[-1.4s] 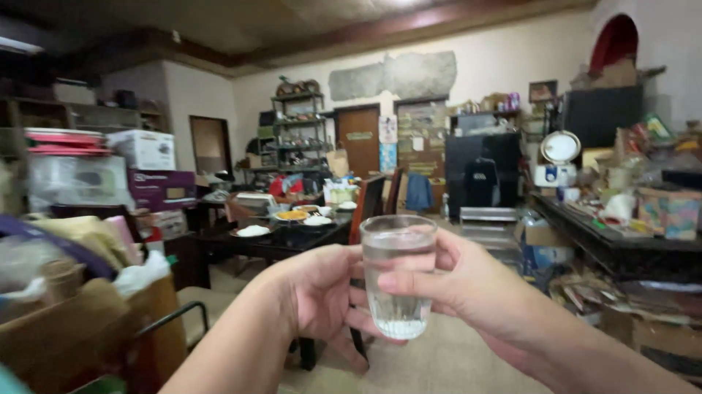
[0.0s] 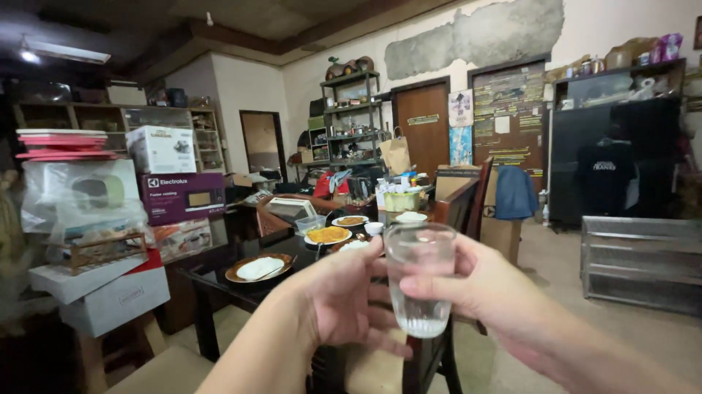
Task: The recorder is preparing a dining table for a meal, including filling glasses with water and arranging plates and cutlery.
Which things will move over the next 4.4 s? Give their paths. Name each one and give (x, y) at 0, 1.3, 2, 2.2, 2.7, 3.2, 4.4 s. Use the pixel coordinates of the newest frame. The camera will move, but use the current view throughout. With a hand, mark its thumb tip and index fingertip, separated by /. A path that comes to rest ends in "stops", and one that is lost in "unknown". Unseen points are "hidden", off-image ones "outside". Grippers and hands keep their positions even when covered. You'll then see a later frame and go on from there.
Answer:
clear drinking glass: (420, 280) (349, 199) (342, 197) (340, 199) (338, 195) (344, 201) (364, 221)
left hand: (382, 236)/(422, 274) (354, 245)/(366, 254) (364, 290)/(363, 271) (369, 296)/(360, 276) (362, 296)/(353, 276) (362, 303)/(344, 283) (371, 302)/(342, 291)
right hand: (408, 284)/(405, 241) (363, 260)/(369, 243) (361, 282)/(374, 266) (357, 285)/(370, 272) (352, 281)/(362, 269) (358, 286)/(369, 261) (461, 308)/(458, 314)

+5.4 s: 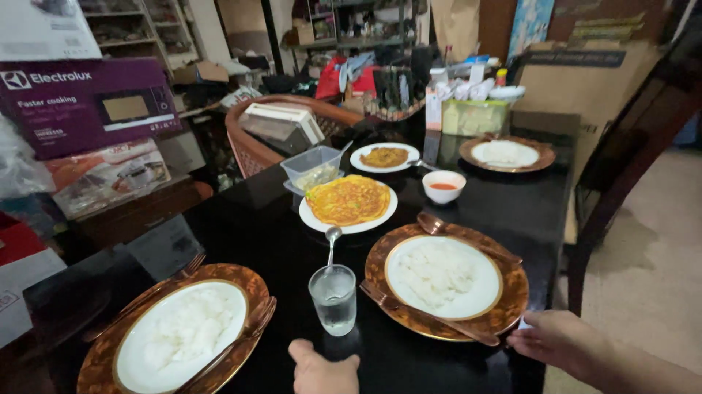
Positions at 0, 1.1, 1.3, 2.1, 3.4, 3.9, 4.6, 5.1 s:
dark wooden high-backed chair: hidden (659, 362) (659, 362) (434, 271) (362, 277) (381, 281) (374, 256) (378, 251)
left hand: (354, 362)/(306, 347) (489, 69)/(462, 74) (506, 75)/(474, 79) (471, 168)/(413, 141) (454, 144)/(400, 177) (469, 150)/(407, 182) (339, 151)/(313, 217) (322, 145)/(298, 195)
right hand: (521, 313)/(516, 322) (577, 29)/(550, 42) (642, 27)/(604, 49) (490, 96)/(476, 98) (419, 107)/(405, 122) (434, 118)/(419, 131) (427, 102)/(412, 118) (426, 96)/(414, 109)

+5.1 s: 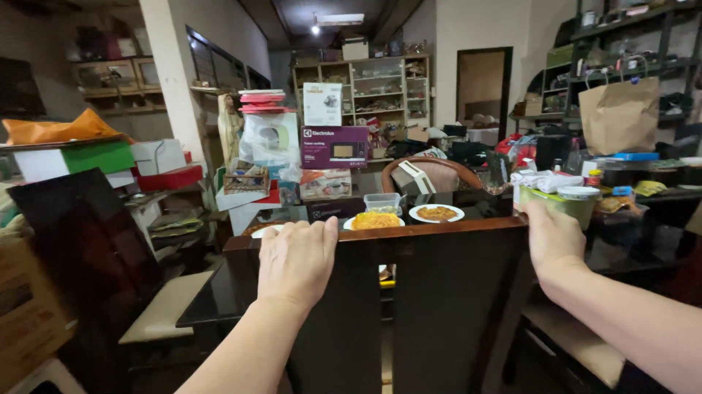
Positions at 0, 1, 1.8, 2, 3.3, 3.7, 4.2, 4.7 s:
left hand: (334, 222)/(321, 247) outside unknown
right hand: (533, 203)/(530, 212) outside unknown

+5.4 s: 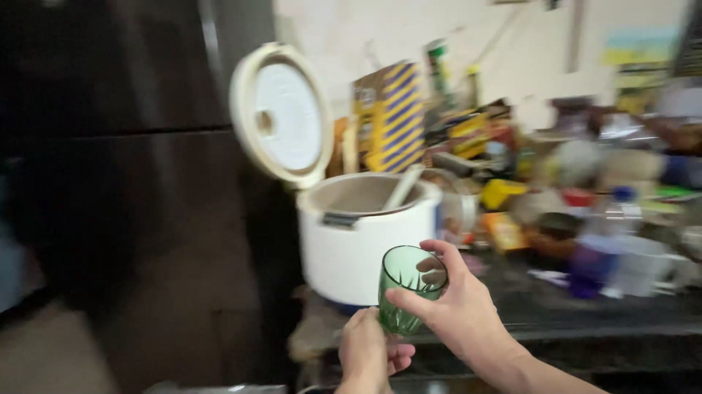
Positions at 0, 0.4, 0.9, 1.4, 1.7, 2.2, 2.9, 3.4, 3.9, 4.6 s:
green drinking glass: (410, 289) (431, 256) (588, 304) outside outside outside hidden hidden hidden hidden
left hand: (377, 315)/(390, 309) (439, 291)/(457, 295) (557, 302)/(589, 327) outside outside outside outside outside outside unknown
right hand: (389, 293)/(423, 245) (428, 256)/(480, 227) (535, 263)/(630, 255) outside outside unknown

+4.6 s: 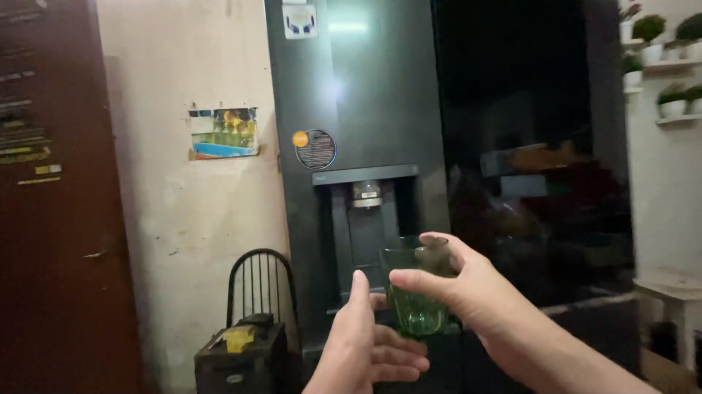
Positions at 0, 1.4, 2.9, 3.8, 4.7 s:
green drinking glass: (418, 289) (384, 271) stops
left hand: (362, 273)/(397, 302) (345, 242)/(362, 236) (346, 233)/(363, 232) stops
right hand: (397, 277)/(418, 240) (368, 264)/(385, 255) (374, 264)/(393, 254) (371, 261)/(385, 253) (371, 267)/(390, 258)

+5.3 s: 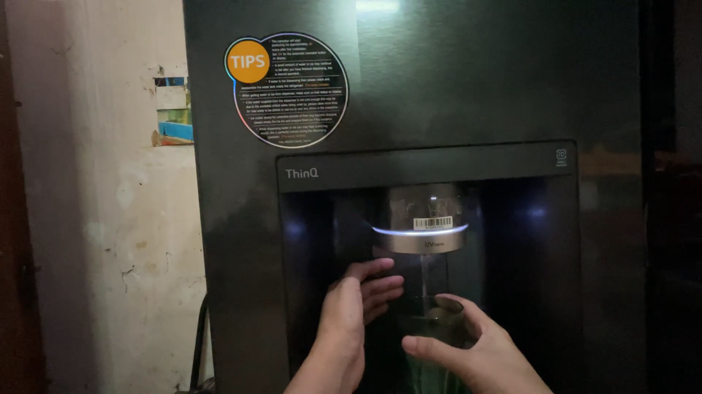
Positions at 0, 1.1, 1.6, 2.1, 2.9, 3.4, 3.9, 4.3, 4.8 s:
green drinking glass: (431, 346) (428, 344) (430, 344) (431, 347) (436, 340) (435, 332) (421, 329) (432, 325) (521, 352)
left hand: (362, 262)/(390, 263) (361, 266)/(388, 267) (361, 262)/(388, 266) (360, 264)/(387, 266) (364, 263)/(392, 265) (364, 261)/(391, 262) (341, 272)/(374, 268) (348, 276)/(367, 280) (444, 302)/(476, 326)
right hand: (407, 332)/(435, 307) (408, 337)/(437, 307) (404, 333)/(436, 306) (406, 337)/(438, 310) (411, 329)/(445, 304) (415, 326)/(441, 298) (396, 321)/(423, 297) (409, 317)/(431, 290) (501, 341)/(520, 298)

